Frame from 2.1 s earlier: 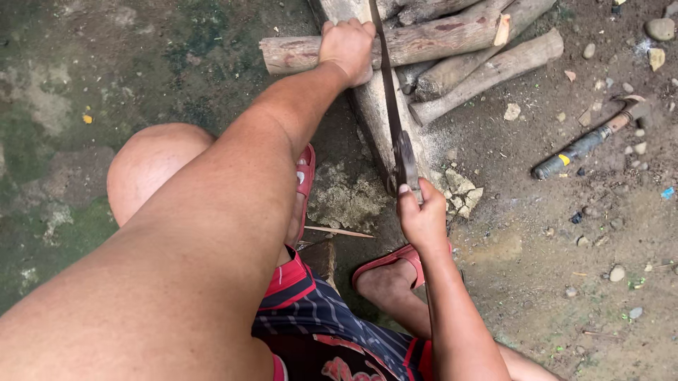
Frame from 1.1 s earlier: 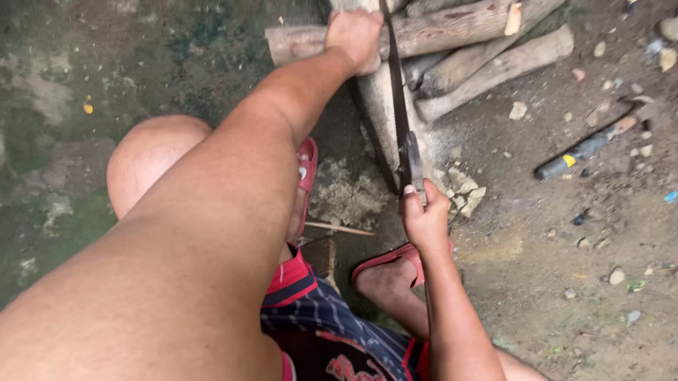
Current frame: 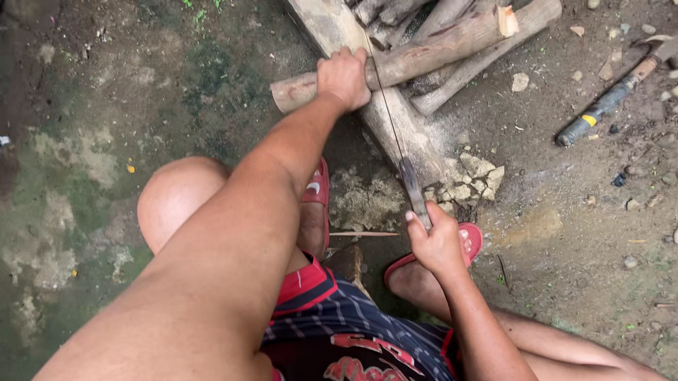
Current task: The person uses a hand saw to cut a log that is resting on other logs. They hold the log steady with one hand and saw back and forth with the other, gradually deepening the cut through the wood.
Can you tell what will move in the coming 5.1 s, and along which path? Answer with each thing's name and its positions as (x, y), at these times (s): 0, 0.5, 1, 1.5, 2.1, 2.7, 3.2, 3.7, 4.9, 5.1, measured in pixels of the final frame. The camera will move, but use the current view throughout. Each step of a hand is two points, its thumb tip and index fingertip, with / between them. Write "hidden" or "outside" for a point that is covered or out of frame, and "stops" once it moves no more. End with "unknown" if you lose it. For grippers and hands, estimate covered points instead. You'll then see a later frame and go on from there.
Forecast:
hand saw with dark blade: (396, 138) (395, 116) (400, 129) (403, 188) (392, 141) (418, 130) (467, 158) (443, 176) (434, 183) (438, 179)
slightly bent log with chipped end: (394, 65) (379, 61) (380, 67) (381, 68) (377, 60) (389, 57) (395, 62) (392, 54) (402, 69) (401, 70)
left hand: (354, 82)/(355, 60) (361, 84)/(357, 63) (353, 86)/(350, 66) (350, 85)/(352, 58) (356, 82)/(357, 51) (360, 62)/(360, 43) (373, 75)/(369, 45) (355, 76)/(362, 46) (398, 62)/(381, 65) (398, 66)/(382, 62)
right hand: (410, 214)/(417, 217) (408, 195)/(414, 201) (417, 202)/(425, 206) (436, 296)/(440, 300) (407, 221)/(413, 225) (456, 236)/(456, 243) (496, 288)/(493, 290) (474, 300)/(471, 303) (465, 296)/(464, 297) (474, 299)/(470, 299)

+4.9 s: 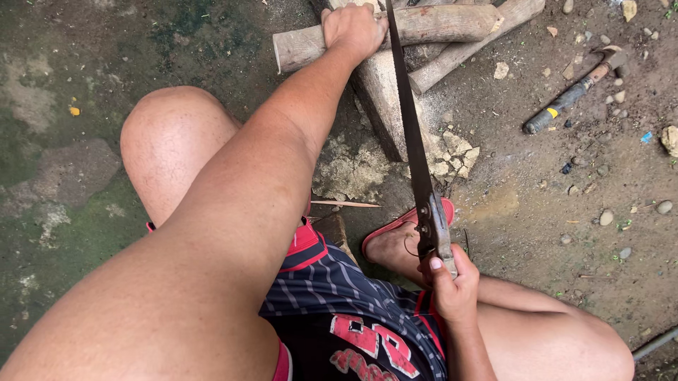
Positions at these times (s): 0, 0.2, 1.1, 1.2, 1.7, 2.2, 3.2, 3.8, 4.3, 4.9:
hand saw with dark blade: (414, 148) (417, 146) (411, 105) (413, 125) (398, 51) (421, 153) (413, 107) (402, 48) (406, 81) (400, 30)
left hand: (385, 19)/(366, 20) (385, 23)/(368, 17) (357, 52)/(360, 19) (359, 51)/(360, 18) (360, 50)/(359, 16) (356, 45)/(359, 16) (358, 54)/(359, 21) stops
right hand: (434, 257)/(431, 259) (442, 260)/(437, 261) (427, 202)/(426, 210) (433, 226)/(430, 233) (418, 139)/(418, 148) (444, 265)/(441, 266) (438, 206)/(436, 214) (428, 138)/(424, 149) (431, 172)/(429, 186) (421, 110)/(419, 121)

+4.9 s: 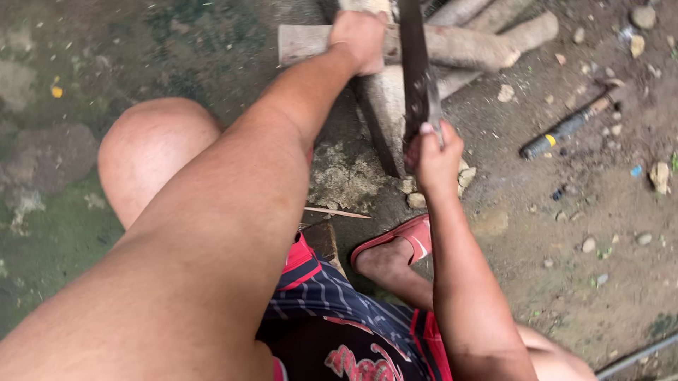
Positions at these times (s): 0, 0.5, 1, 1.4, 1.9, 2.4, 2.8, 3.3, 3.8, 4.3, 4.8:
hand saw with dark blade: (413, 44) (411, 152) (405, 79) (411, 124) (412, 60) (410, 48) (424, 180) (397, 33) (411, 119) (406, 76) (400, 62)
left hand: (367, 57)/(372, 26) (361, 56)/(363, 27) (363, 52)/(366, 24) (366, 57)/(367, 26) (367, 59)/(371, 30) (375, 55)/(373, 43) (369, 51)/(367, 43) (365, 61)/(367, 32) (362, 54)/(363, 22) stops
right hand: (423, 128)/(419, 138) (426, 265)/(421, 269) (420, 181)/(416, 189) (428, 238)/(424, 246) (429, 146)/(424, 158) (420, 116)/(418, 128) (439, 298)/(433, 299) (412, 122)/(409, 132) (424, 225)/(423, 235) (418, 167)/(418, 178) (414, 148)/(410, 158)

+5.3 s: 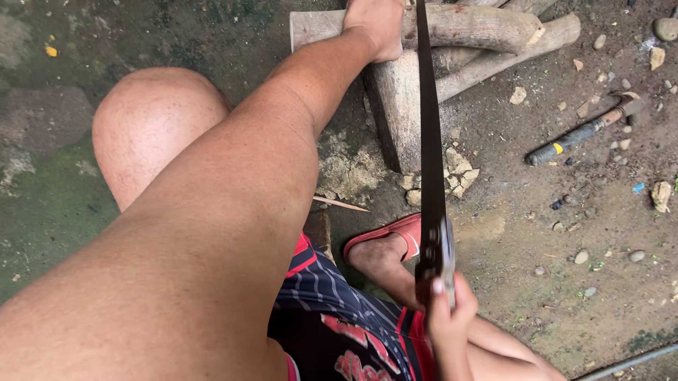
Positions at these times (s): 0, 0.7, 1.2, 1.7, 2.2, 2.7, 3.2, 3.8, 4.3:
hand saw with dark blade: (432, 159) (427, 71) (445, 167) (438, 188) (422, 42) (436, 180) (424, 19) (423, 129) (423, 95)
left hand: (382, 37)/(382, 20) (382, 44)/(383, 9) (384, 40)/(383, 20) (379, 46)/(381, 15) (377, 44)/(381, 11) (376, 39)/(380, 8) (378, 46)/(381, 15) (372, 41)/(377, 4) (378, 42)/(386, 9)
right hand: (438, 278)/(432, 279) (432, 168)/(431, 180) (449, 299)/(443, 302) (449, 313)/(443, 313) (430, 143)/(428, 150) (445, 302)/(440, 304) (425, 102)/(421, 113) (429, 243)/(427, 250) (432, 203)/(431, 209)

